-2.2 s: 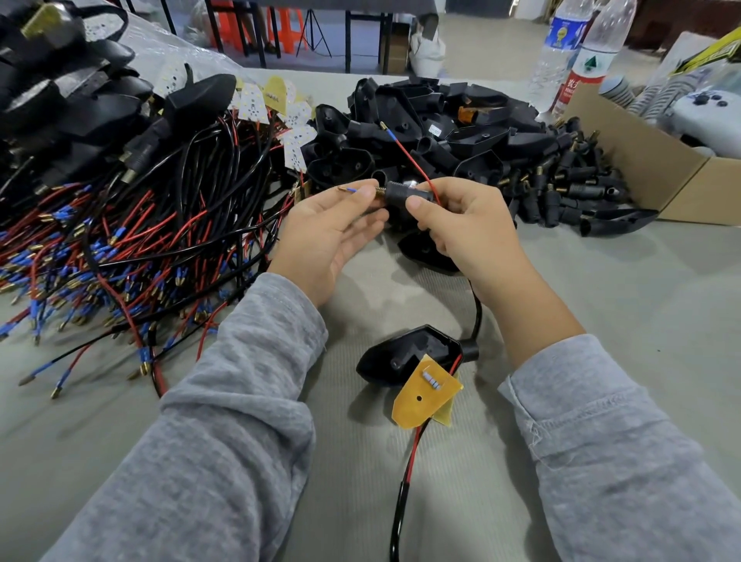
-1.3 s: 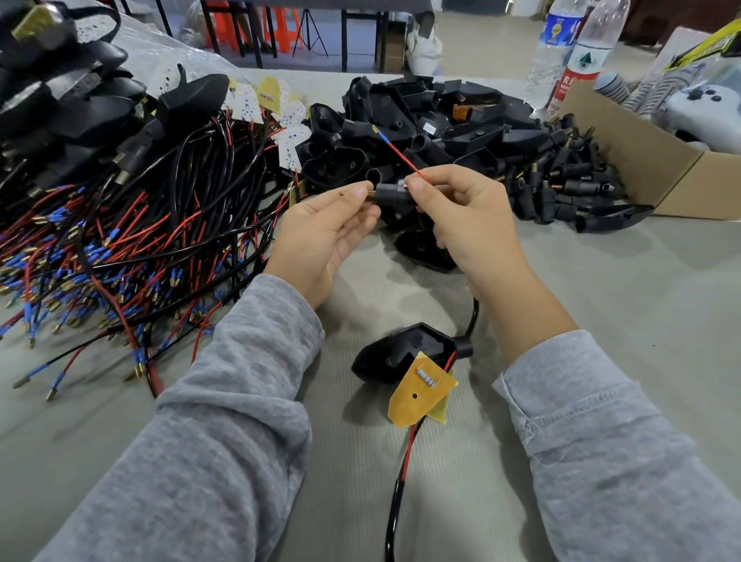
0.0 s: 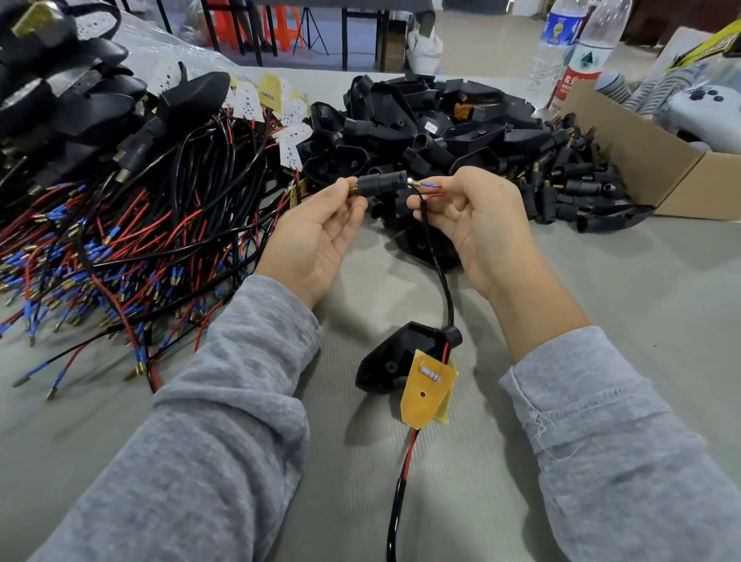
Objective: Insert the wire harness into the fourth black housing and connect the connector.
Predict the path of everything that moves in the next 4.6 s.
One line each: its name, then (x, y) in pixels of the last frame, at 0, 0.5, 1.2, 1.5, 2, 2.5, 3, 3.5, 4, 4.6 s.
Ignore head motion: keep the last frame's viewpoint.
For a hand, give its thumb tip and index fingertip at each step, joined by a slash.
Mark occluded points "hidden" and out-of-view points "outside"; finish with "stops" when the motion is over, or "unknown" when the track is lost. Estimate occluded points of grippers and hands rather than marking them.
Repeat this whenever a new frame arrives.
right hand: (442, 204)/(431, 200) (435, 200)/(422, 198) (434, 196)/(431, 206) (427, 190)/(430, 209) (423, 195)/(424, 215) (423, 179)/(425, 191) (422, 180)/(416, 192) (430, 178)/(426, 191) (449, 163)/(431, 185) (426, 180)/(423, 195)

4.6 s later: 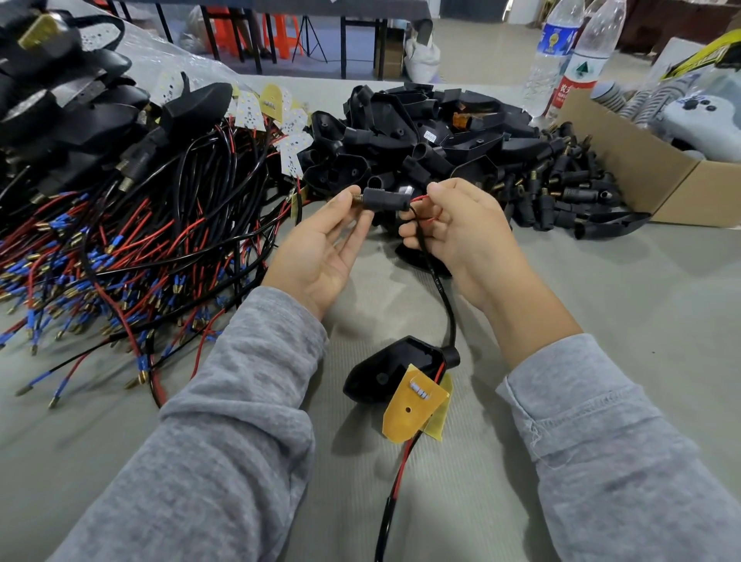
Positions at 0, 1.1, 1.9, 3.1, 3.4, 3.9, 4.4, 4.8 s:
black cylindrical connector: (384, 200) (394, 193) (389, 196) (365, 207) (359, 211) (370, 209) (383, 211) (378, 213)
left hand: (350, 198)/(358, 194) (356, 194)/(371, 195) (350, 195)/(361, 193) (325, 186)/(335, 182) (320, 193)/(331, 188) (344, 195)/(350, 183) (352, 189)/(356, 178) (335, 186)/(341, 176)
right hand: (426, 189)/(423, 204) (437, 183)/(431, 200) (428, 210)/(424, 198) (405, 227)/(401, 223) (400, 229)/(395, 226) (407, 225)/(411, 215) (412, 214)/(391, 213) (393, 216)/(389, 236)

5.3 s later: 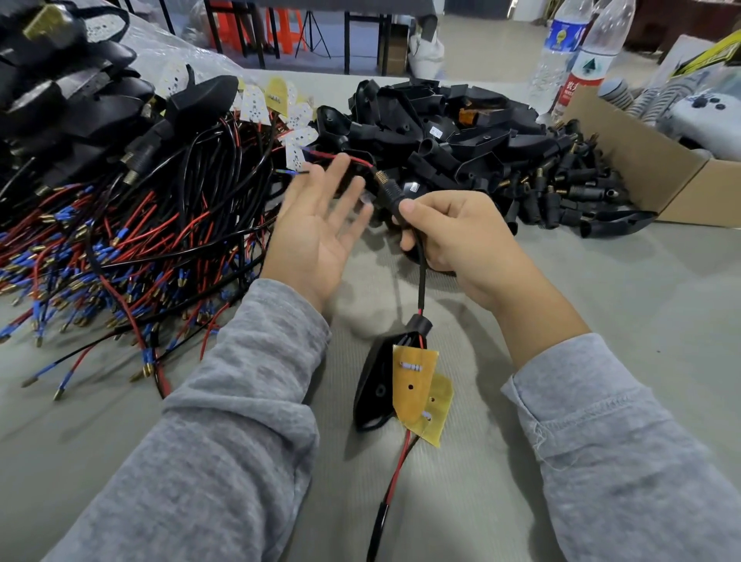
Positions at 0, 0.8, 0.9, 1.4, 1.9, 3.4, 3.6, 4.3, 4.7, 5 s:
black cylindrical connector: (393, 193) (460, 163) (454, 163) (421, 177) (479, 161) (476, 169) (471, 170) (456, 190) stops
black plastic housing: (377, 378) (355, 314) (357, 312) (360, 304) (387, 249) (401, 229) (401, 226) (401, 225) (395, 224) (392, 226)
wire harness with orange-backed LED board: (421, 290) (429, 221) (426, 218) (402, 235) (439, 195) stops
left hand: (319, 168)/(330, 158) (419, 236)/(438, 253) (419, 233)/(438, 249) (410, 214)/(424, 231) (432, 253)/(418, 212) (393, 213)/(412, 203) (387, 213)/(408, 196) (397, 206)/(414, 192) (422, 230)/(420, 195) (418, 233)/(415, 208)
right hand: (406, 203)/(396, 227) (449, 178)/(441, 186) (444, 181)/(437, 188) (407, 202)/(414, 216) (455, 175)/(457, 182) (451, 181)/(459, 195) (444, 184)/(456, 197) (458, 161)/(431, 190) (451, 166)/(429, 188) (446, 175)/(445, 179)

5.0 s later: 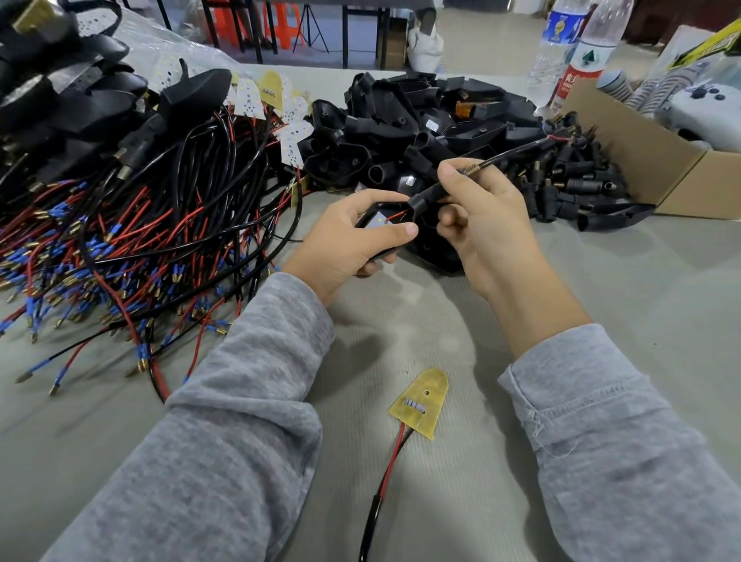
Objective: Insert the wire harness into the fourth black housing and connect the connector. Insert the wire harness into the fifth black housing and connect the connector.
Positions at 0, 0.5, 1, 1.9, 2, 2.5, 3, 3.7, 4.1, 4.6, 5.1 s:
black cylindrical connector: (446, 185) (429, 176) (380, 189) (351, 187) (360, 186) (357, 191) (309, 143) (177, 158) (100, 134) (101, 141) (102, 147)
black plastic housing: (388, 220) (351, 193) (312, 196) (298, 187) (312, 164) (332, 142) (343, 65) (265, 104) (157, 90) stops
wire harness with orange-backed LED board: (435, 193) (406, 176) (380, 189) (362, 215) (367, 226) (355, 229) (277, 230) (145, 179) (89, 152) (87, 161) (85, 170)
left hand: (414, 227)/(410, 201) (322, 173)/(354, 183) (382, 191)/(397, 197) (367, 189)/(372, 170) (376, 191)/(382, 168) (361, 159)/(389, 157) (329, 112)/(370, 130) (163, 173)/(189, 146) (95, 142)/(100, 118) (164, 137)/(178, 137) (306, 228)/(307, 221)
right hand: (441, 168)/(440, 173) (455, 171)/(453, 170) (414, 184)/(401, 179) (404, 192)/(376, 247) (420, 176)/(391, 225) (416, 174)/(391, 178) (368, 64)/(334, 87) (225, 114)/(226, 112) (167, 46)/(170, 47) (310, 119)/(286, 121) (385, 195)/(360, 203)

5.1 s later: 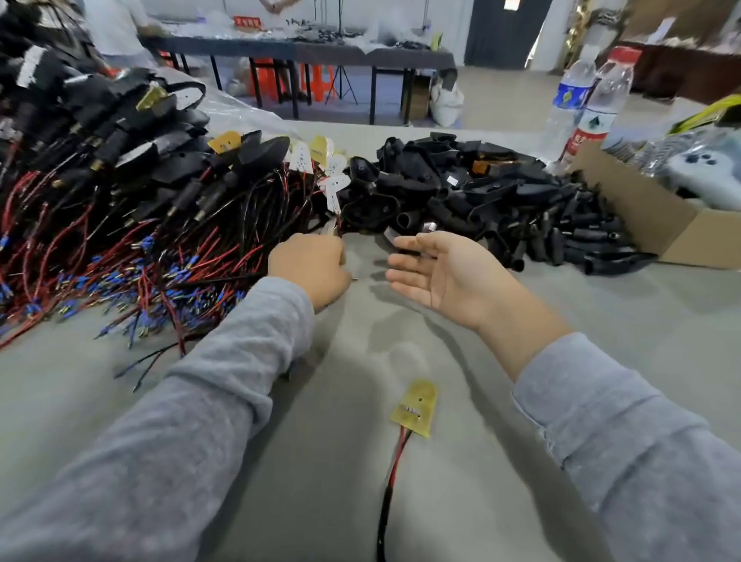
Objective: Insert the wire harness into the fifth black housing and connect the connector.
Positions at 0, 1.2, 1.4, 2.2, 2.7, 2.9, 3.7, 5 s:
wire harness with yellow LED board: (389, 487) (324, 361) (360, 361) (401, 275) (487, 249) (499, 236) (510, 251) (492, 249)
black plastic housing: (463, 286) (463, 286) (463, 286) (463, 286) (463, 286) (463, 286) (430, 259) (393, 250)
left hand: (343, 264)/(344, 258) (404, 249)/(409, 272) (412, 260)/(422, 284) (392, 200)/(418, 195) (449, 259)/(465, 257) (450, 262)/(457, 252) (411, 254)/(407, 236) (366, 242)/(376, 247)
right hand: (413, 239)/(391, 245) (420, 284)/(418, 278) (428, 237)/(449, 209) (389, 308)/(404, 327) (499, 225)/(481, 245) (473, 230)/(465, 246) (462, 238)/(464, 243) (423, 254)/(409, 257)

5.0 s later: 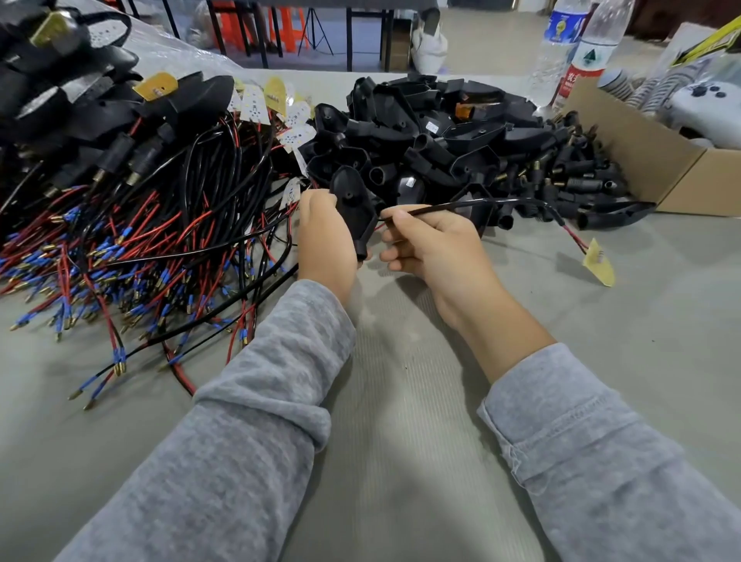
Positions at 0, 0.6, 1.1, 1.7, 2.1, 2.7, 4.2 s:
wire harness with yellow LED board: (475, 203) (500, 174) (535, 168) (537, 177) (540, 179) (538, 187) (542, 186)
black plastic housing: (353, 209) (357, 201) (407, 196) (408, 191) (427, 198) (429, 200) (437, 211)
left hand: (331, 202)/(345, 209) (337, 183)/(380, 195) (391, 208)/(405, 182) (388, 230)/(410, 204) (396, 229)/(391, 188) (394, 222)/(407, 209) (408, 229)/(420, 222)
right hand: (397, 214)/(382, 218) (419, 196)/(428, 195) (442, 196)/(455, 190) (433, 196)/(445, 192) (440, 199)/(449, 200) (452, 194)/(456, 199) (456, 191)/(435, 212)

